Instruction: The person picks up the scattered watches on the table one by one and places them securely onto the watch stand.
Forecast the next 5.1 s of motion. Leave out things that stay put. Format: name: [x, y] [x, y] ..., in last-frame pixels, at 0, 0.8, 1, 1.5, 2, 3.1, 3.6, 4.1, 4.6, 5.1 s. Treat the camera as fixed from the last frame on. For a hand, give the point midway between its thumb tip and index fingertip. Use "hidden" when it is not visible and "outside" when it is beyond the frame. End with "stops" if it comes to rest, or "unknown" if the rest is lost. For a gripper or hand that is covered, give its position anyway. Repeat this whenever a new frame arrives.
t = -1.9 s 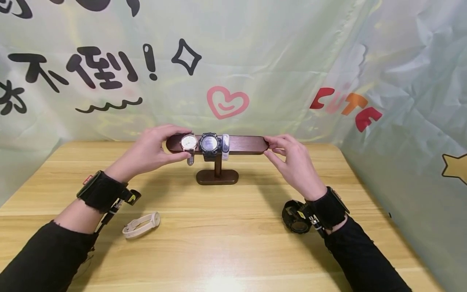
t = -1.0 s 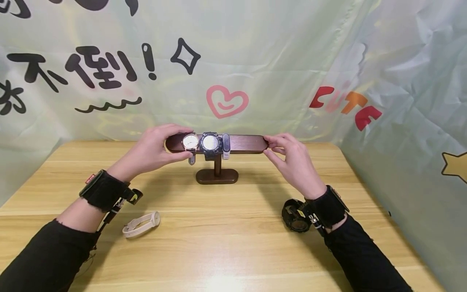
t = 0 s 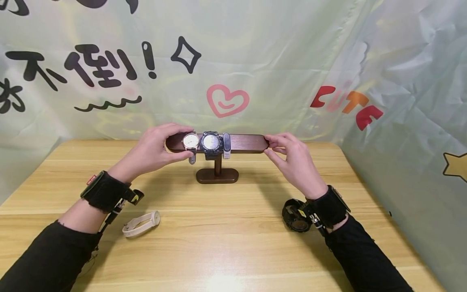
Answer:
left hand: [196, 143] [195, 142] [195, 142] [195, 142] [198, 142] [253, 170] [286, 194] [296, 206] [300, 217] [297, 218]
right hand: [270, 145] [269, 145] [269, 146] [269, 147] [270, 149] [289, 142] stops

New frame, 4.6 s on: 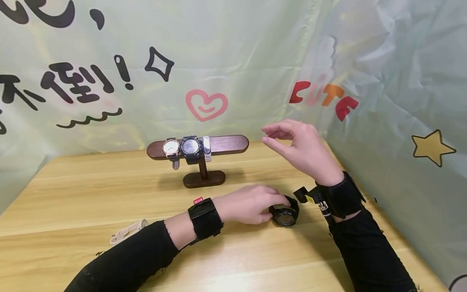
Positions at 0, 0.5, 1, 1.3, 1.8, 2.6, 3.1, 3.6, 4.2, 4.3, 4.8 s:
black digital sports watch: [285, 212] [281, 211] [278, 212] [278, 213] [276, 215] [261, 209] [257, 201] [255, 185] [248, 165] [245, 161] [238, 152]
left hand: [284, 212] [281, 214] [283, 211] [283, 214] [282, 217] [268, 212] [262, 203] [257, 188] [249, 167] [247, 164] [240, 156]
right hand: [268, 137] [267, 138] [268, 138] [268, 137] [267, 139] [265, 146] [263, 146] [262, 146] [261, 146] [262, 147] [258, 156]

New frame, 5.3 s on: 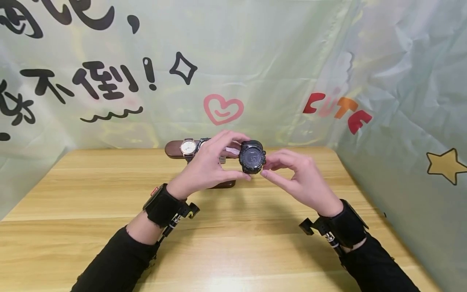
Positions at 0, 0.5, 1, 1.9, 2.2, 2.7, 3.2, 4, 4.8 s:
black digital sports watch: [252, 157] [252, 159] [252, 161] [251, 159] [254, 156] [260, 152] [262, 149] [266, 146] [270, 145]
left hand: [254, 161] [255, 163] [254, 164] [254, 162] [254, 160] [248, 152] [235, 145] [195, 141] [180, 148]
right hand: [266, 172] [262, 178] [258, 181] [259, 179] [261, 175] [267, 171] [270, 168] [273, 165] [276, 163]

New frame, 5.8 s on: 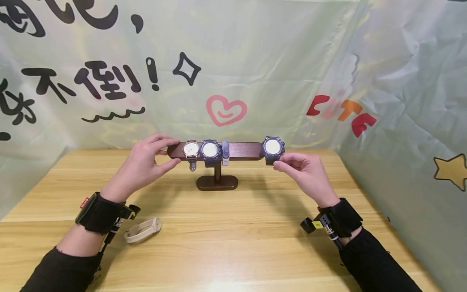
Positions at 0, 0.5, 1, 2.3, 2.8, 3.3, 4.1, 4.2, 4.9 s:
black digital sports watch: [273, 149] [269, 150] [262, 153] [245, 154] [241, 154] stops
right hand: [279, 166] [275, 167] [270, 168] [251, 169] [247, 169] [245, 169] [247, 169] [248, 169] [248, 180]

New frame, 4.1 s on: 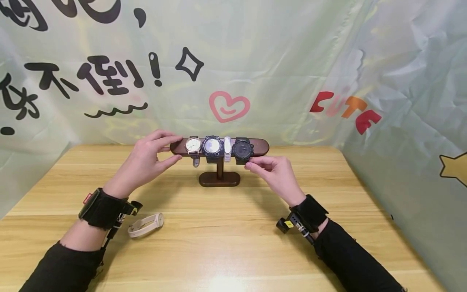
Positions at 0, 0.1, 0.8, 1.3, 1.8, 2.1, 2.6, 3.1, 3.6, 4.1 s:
left hand: [184, 147] [184, 147] [183, 148] [181, 152] [172, 162] [167, 174] [163, 196] [163, 214] [162, 226] [161, 228]
right hand: [250, 166] [251, 166] [251, 177] [244, 187] [238, 194] [232, 199] [224, 204] [219, 212] [216, 218] [213, 225]

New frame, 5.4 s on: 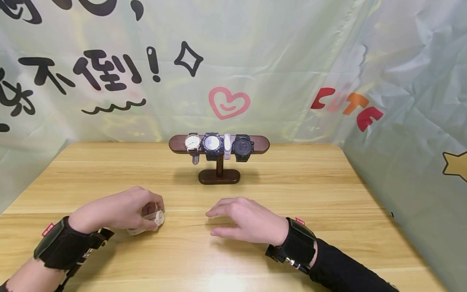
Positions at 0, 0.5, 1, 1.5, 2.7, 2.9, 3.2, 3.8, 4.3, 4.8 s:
cream strap watch: [149, 221] [154, 219] [163, 210] [171, 199] [198, 202] [201, 205] [203, 207] stops
left hand: [163, 226] [166, 223] [172, 212] [178, 201] [202, 206] [204, 209] stops
right hand: [212, 227] [212, 226] [213, 224] [213, 218] [209, 205] [208, 208] stops

